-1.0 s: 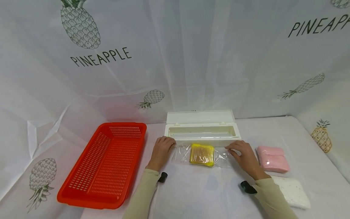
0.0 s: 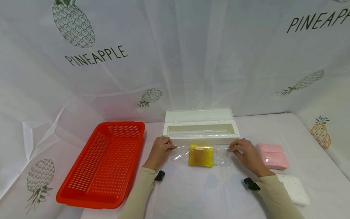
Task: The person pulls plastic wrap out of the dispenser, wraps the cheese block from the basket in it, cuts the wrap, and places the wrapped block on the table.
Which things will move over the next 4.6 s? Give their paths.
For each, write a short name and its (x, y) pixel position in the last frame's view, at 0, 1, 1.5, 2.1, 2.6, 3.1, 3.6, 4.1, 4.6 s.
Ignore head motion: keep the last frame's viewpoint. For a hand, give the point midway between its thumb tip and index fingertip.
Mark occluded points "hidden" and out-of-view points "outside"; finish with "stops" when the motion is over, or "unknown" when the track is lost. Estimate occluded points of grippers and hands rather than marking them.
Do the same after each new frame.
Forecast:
yellow cheese block: (201, 156) (200, 155) (200, 156) (201, 171) (199, 170) (201, 172) stops
clear plastic wrap sheet: (201, 155) (200, 156) (200, 156) (202, 174) (200, 171) (201, 168) stops
left hand: (176, 150) (195, 158) (199, 161) (201, 171) (200, 188) (201, 184) (197, 179) (201, 180) (200, 186)
right hand: (233, 154) (211, 158) (204, 163) (211, 181) (209, 188) (209, 182) (204, 176) (204, 182) (204, 184)

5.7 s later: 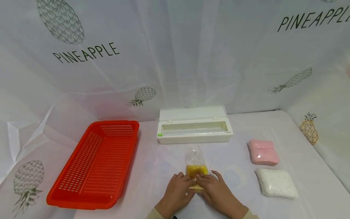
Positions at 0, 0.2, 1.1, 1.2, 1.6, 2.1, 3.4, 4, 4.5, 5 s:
clear plastic wrap sheet: (197, 172) (196, 172) (196, 171) (196, 171) (197, 178) (197, 183) stops
left hand: (197, 190) (196, 186) (190, 160) (190, 160) (194, 167) (195, 180) (199, 187) (199, 187) (200, 194) (198, 190)
right hand: (198, 189) (198, 186) (203, 158) (202, 159) (202, 166) (203, 182) (198, 189) (199, 190) (200, 189) (209, 178)

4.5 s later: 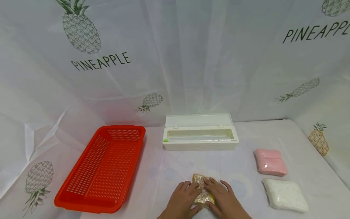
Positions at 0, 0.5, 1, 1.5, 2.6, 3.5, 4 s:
yellow cheese block: (203, 190) (203, 190) (207, 189) (203, 183) (223, 168) (229, 162) (230, 162)
clear plastic wrap sheet: (203, 190) (203, 190) (207, 189) (203, 183) (223, 168) (229, 162) (230, 162)
left hand: (204, 203) (202, 199) (199, 187) (193, 182) (216, 172) (224, 165) (215, 165)
right hand: (204, 197) (214, 187) (218, 180) (213, 189) (235, 173) (243, 168) (244, 170)

